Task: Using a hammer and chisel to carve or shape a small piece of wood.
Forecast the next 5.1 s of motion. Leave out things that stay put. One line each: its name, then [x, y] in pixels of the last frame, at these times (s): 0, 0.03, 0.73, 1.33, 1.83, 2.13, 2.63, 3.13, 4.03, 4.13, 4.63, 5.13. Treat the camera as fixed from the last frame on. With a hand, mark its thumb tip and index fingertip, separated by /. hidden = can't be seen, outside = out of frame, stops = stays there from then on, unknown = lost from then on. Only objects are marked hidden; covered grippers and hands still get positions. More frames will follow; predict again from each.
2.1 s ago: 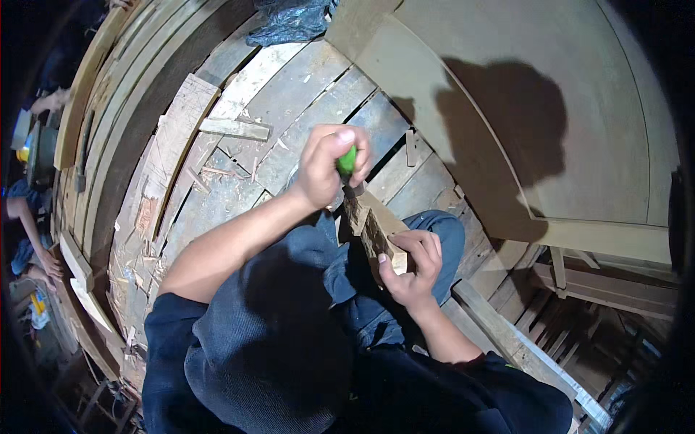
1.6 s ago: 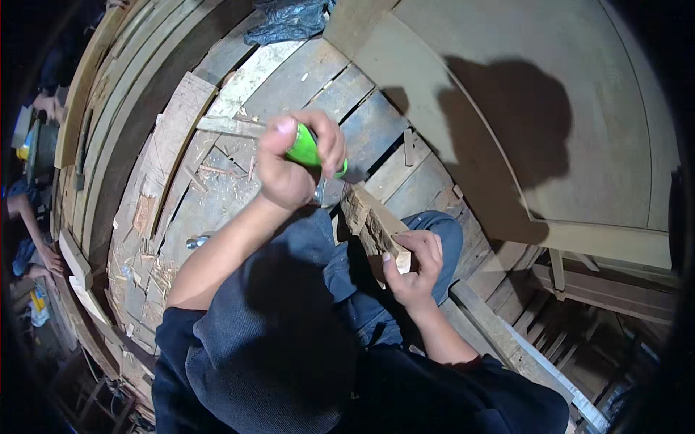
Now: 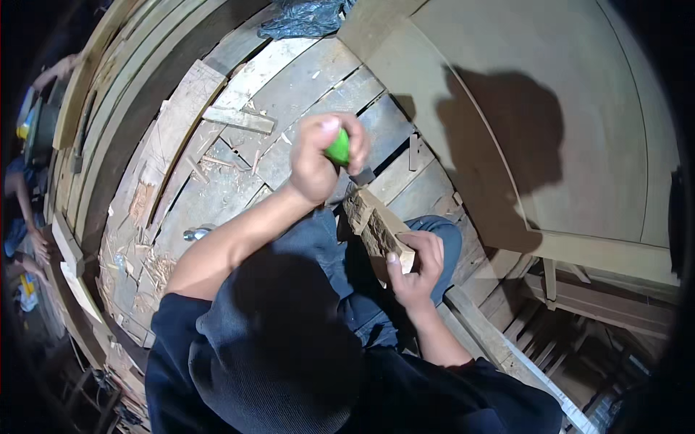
green-handled chisel: [343, 152] [348, 159] [336, 147] [333, 152] [320, 147] [322, 155] [338, 162] [356, 170] [351, 151] [347, 153] [343, 151] [330, 151]
notched wood piece: [378, 230] [379, 233] [374, 233] [377, 226] [382, 218] [413, 211] [398, 227] [394, 243] [401, 240] [402, 237] [394, 252] [395, 260]
left hand: [333, 122]/[352, 153] [339, 124]/[355, 155] [335, 118]/[357, 153] [324, 114]/[345, 142] [306, 108]/[331, 138] [311, 114]/[333, 144] [330, 121]/[348, 152] [360, 130]/[369, 164] [342, 104]/[364, 139] [337, 108]/[358, 142] [333, 100]/[356, 137] [316, 100]/[342, 136]
right hand: [391, 255]/[404, 241] [392, 254]/[404, 241] [410, 250]/[410, 239] [413, 236]/[416, 222] [391, 253]/[418, 214] [420, 239]/[458, 206] [407, 259]/[450, 228] [395, 277]/[434, 241] [431, 280]/[450, 229] [443, 272]/[446, 224] [420, 297]/[422, 269] [363, 232]/[371, 214]

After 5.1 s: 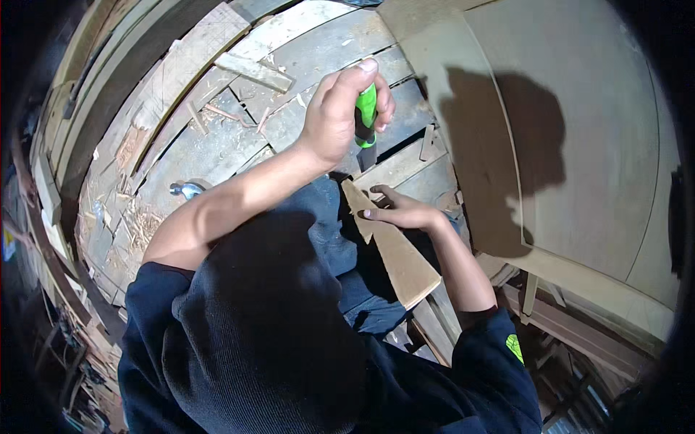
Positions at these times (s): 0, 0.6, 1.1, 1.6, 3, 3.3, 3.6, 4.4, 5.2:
green-handled chisel: [365, 119] [318, 88] [337, 94] [317, 71] [421, 137] [427, 152] [390, 179] [210, 157] [372, 154]
notched wood piece: [391, 245] [436, 178] [405, 159] [389, 163] [392, 157] [398, 159] [406, 160] [408, 158] [402, 160]
left hand: [363, 60]/[380, 107] [269, 45]/[316, 74] [295, 45]/[339, 81] [258, 11]/[315, 61] [461, 55]/[372, 222] [474, 188]/[389, 223] unknown
right hand: [365, 211]/[373, 193] [458, 153]/[463, 111] [395, 183]/[451, 150] [380, 195]/[416, 171] [380, 180]/[399, 190] [373, 188]/[393, 196] [393, 186]/[412, 191] stops

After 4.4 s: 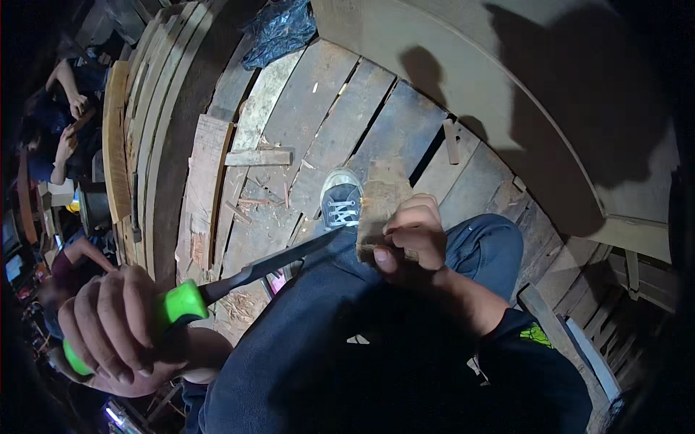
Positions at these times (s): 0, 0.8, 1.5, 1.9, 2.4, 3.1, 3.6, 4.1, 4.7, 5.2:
green-handled chisel: [179, 305] [219, 299] [260, 279] [263, 294] [273, 281] [253, 241] [289, 262] [291, 265] [291, 248] [293, 255]
left hand: [65, 347]/[97, 355] [87, 336]/[137, 350] [90, 369]/[178, 365] [121, 405]/[208, 383] [120, 395]/[215, 369] [91, 276]/[161, 285] [113, 360]/[216, 339] [141, 364]/[248, 328] [206, 253]/[284, 267] [233, 283]/[302, 272]
right hand: [374, 246]/[395, 236] [377, 246]/[396, 238] [370, 250]/[392, 243] [371, 251]/[391, 244] [371, 253]/[392, 242] [366, 257]/[391, 238] [360, 269]/[389, 241] [361, 267]/[391, 239] [362, 264]/[390, 238] [375, 256]/[394, 240]

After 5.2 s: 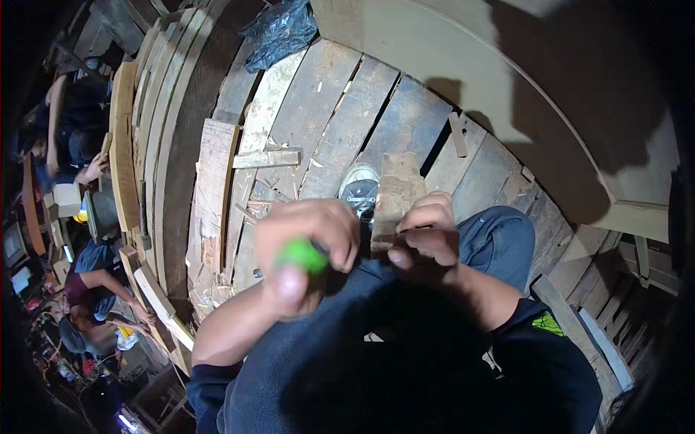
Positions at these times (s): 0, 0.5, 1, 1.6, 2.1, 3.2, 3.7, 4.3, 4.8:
green-handled chisel: [309, 250] [201, 296] [207, 268] [268, 261] [281, 274] [275, 273] [267, 274] [224, 263] [241, 245]
left hand: [249, 281]/[318, 268] [129, 351]/[202, 331] [103, 348]/[185, 336] [151, 370]/[233, 338] [170, 370]/[280, 329] [189, 341]/[276, 316] [164, 320]/[270, 310] [93, 304]/[187, 323] [128, 275]/[216, 262]
right hand: [390, 249]/[409, 233] [405, 229]/[424, 226] [398, 233]/[414, 231] [396, 239]/[410, 230] [397, 245]/[411, 234] [395, 246]/[409, 235] [405, 239]/[416, 226] [392, 243]/[418, 230] [418, 221]/[435, 215]

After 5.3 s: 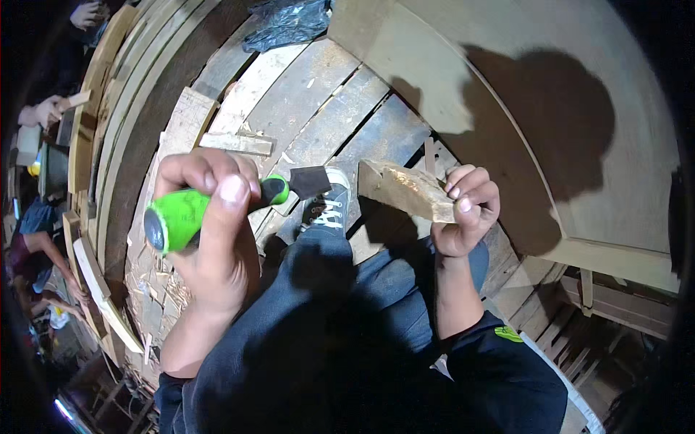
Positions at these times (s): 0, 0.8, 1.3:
green-handled chisel: [244, 199] [239, 207] [246, 222]
notched wood piece: [406, 192] [409, 157] [385, 196]
left hand: [235, 186]/[209, 178] [133, 200]/[180, 196] [118, 190]/[192, 198]
right hand: [466, 201]/[465, 203] [500, 140]/[483, 159] [452, 186]/[422, 207]

